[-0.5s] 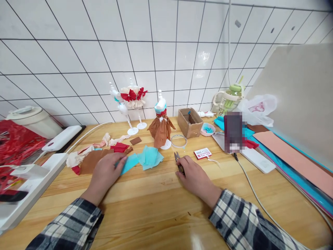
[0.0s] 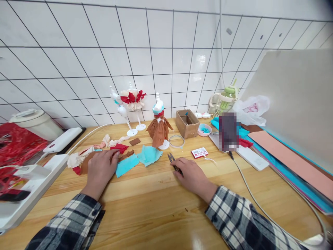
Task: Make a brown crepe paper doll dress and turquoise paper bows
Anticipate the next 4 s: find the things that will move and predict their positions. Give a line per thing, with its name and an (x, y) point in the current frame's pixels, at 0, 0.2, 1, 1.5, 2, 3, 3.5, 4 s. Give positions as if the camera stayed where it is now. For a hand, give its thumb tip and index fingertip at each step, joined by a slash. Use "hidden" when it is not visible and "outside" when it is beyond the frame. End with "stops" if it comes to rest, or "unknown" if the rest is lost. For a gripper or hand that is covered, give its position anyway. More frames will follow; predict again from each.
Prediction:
black thread snips: (174, 163) (172, 162) (174, 166) (175, 165) (175, 164) (179, 182) (183, 178) (186, 177)
pink crepe paper strip: (99, 147) (99, 147) (99, 147) (99, 147) (102, 147) (160, 182) (163, 184) (170, 181)
brown crepe paper sheet: (88, 163) (88, 174) stops
left hand: (119, 154)/(118, 152) (121, 148)/(120, 146) (116, 149)/(116, 147) (75, 156)/(72, 155) (106, 146)/(101, 144) (165, 180)/(154, 157) (167, 182)/(166, 178) (167, 182)/(169, 184)
right hand: (176, 171)/(171, 165) (177, 167)/(173, 165) (179, 165)/(174, 164) (177, 170)/(175, 168) (176, 171)/(173, 163) (166, 182)/(166, 172) (169, 172)/(168, 173) (171, 171)/(173, 172)

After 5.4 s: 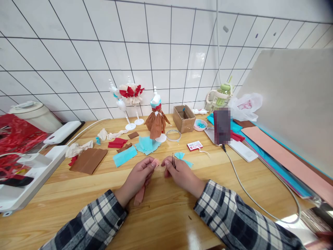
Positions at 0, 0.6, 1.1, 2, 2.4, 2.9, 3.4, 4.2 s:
black thread snips: (174, 162) (162, 165) (161, 165) stops
right hand: (165, 163)/(163, 166) (162, 169)/(164, 171) (161, 169)/(163, 171) (161, 169)/(163, 174) stops

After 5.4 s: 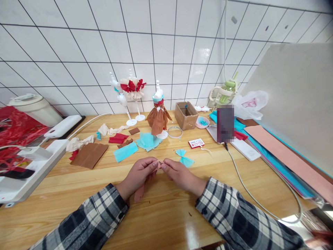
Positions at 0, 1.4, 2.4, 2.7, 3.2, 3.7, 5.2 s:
black thread snips: (162, 163) (172, 160) (163, 161) stops
left hand: (159, 162)/(158, 171) (162, 164)/(162, 171) (159, 159)/(160, 164) stops
right hand: (161, 165)/(167, 173) (163, 165)/(165, 164) (164, 162)/(165, 170) stops

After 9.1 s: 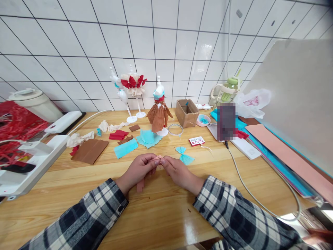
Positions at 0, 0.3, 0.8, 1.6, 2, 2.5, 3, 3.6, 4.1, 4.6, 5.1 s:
black thread snips: (161, 160) (161, 160) (161, 160) (161, 160) (164, 154) (173, 154) (168, 162) (164, 176) stops
pink crepe paper strip: (142, 183) (142, 183) (142, 183) (141, 183) (142, 180) (156, 157) (144, 158) (150, 165) (130, 144) (125, 146) (120, 148)
left hand: (161, 161)/(159, 166) (160, 161)/(159, 165) (160, 160)/(159, 166) (161, 162)/(159, 167) (156, 154)/(158, 158) (159, 169)/(159, 146) (151, 152)/(147, 140) (161, 161)/(157, 144) (140, 145)/(138, 137) (139, 145)/(139, 134) (148, 151)/(150, 150)
right hand: (162, 159)/(162, 170) (162, 159)/(162, 170) (161, 160)/(160, 168) (161, 160)/(162, 170) (165, 157)/(164, 163) (168, 157)/(171, 154) (165, 166)/(165, 162) (162, 164)/(157, 162) (198, 117)/(191, 109) (191, 131)/(191, 132) (187, 154)/(186, 155)

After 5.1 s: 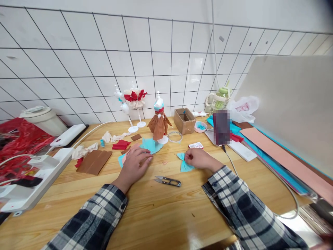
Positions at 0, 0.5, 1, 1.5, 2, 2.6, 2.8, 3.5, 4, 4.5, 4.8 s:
turquoise paper bow: (184, 162) (157, 157) (159, 166) (156, 167) (158, 166) (161, 165) stops
left hand: (151, 159)/(153, 157) (154, 158)/(154, 160) (158, 165)/(154, 164) (162, 164)/(162, 165) (163, 166)/(162, 165) (158, 163)/(158, 165) (156, 160)/(156, 163) (161, 164)/(162, 166) (162, 164)/(161, 162) (162, 164)/(163, 167) (161, 163)/(162, 166)
right hand: (189, 159)/(187, 161) (169, 157)/(168, 156) (170, 160)/(170, 161) (165, 164)/(165, 164) (166, 166)/(164, 163) (169, 164)/(165, 160) (172, 159)/(168, 158) (164, 166)/(162, 162) (166, 164)/(165, 164) (168, 162)/(165, 162) (180, 158)/(170, 154)

